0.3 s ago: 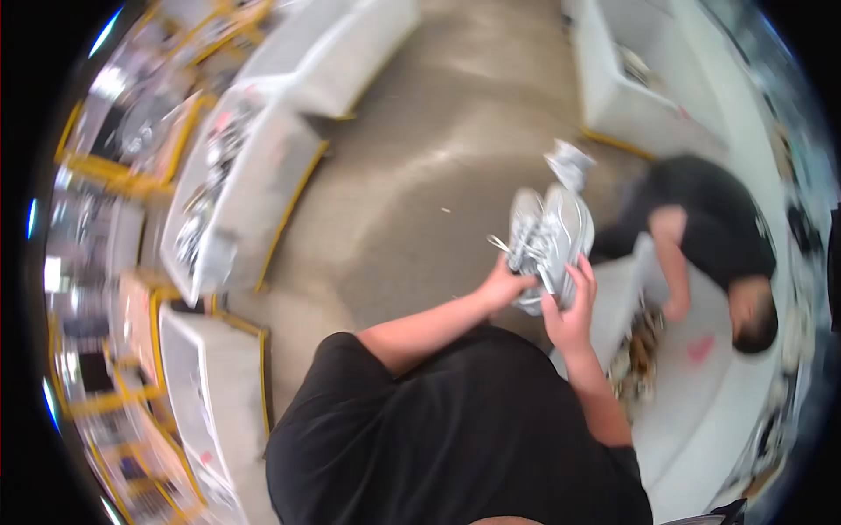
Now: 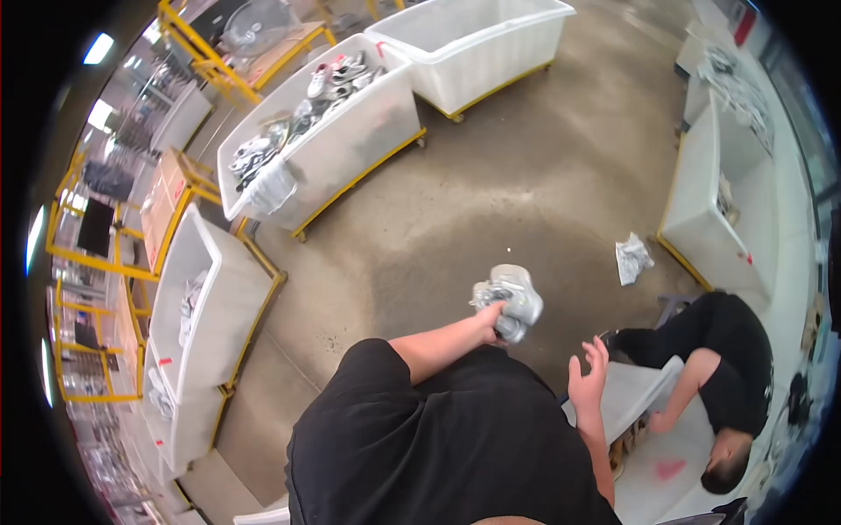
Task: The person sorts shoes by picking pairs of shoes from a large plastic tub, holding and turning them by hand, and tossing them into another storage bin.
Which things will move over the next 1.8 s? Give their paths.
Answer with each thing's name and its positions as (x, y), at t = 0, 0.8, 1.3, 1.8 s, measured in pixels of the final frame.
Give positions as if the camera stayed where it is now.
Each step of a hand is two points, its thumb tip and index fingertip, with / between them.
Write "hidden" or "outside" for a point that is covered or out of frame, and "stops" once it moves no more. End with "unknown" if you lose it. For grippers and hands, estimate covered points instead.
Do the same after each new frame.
left hand: (514, 301)/(521, 308) (473, 262)/(466, 253) (544, 350)/(538, 343) (601, 417)/(596, 407)
right hand: (574, 360)/(586, 345) (579, 386)/(585, 378) (561, 476)/(566, 474) (581, 492)/(583, 489)

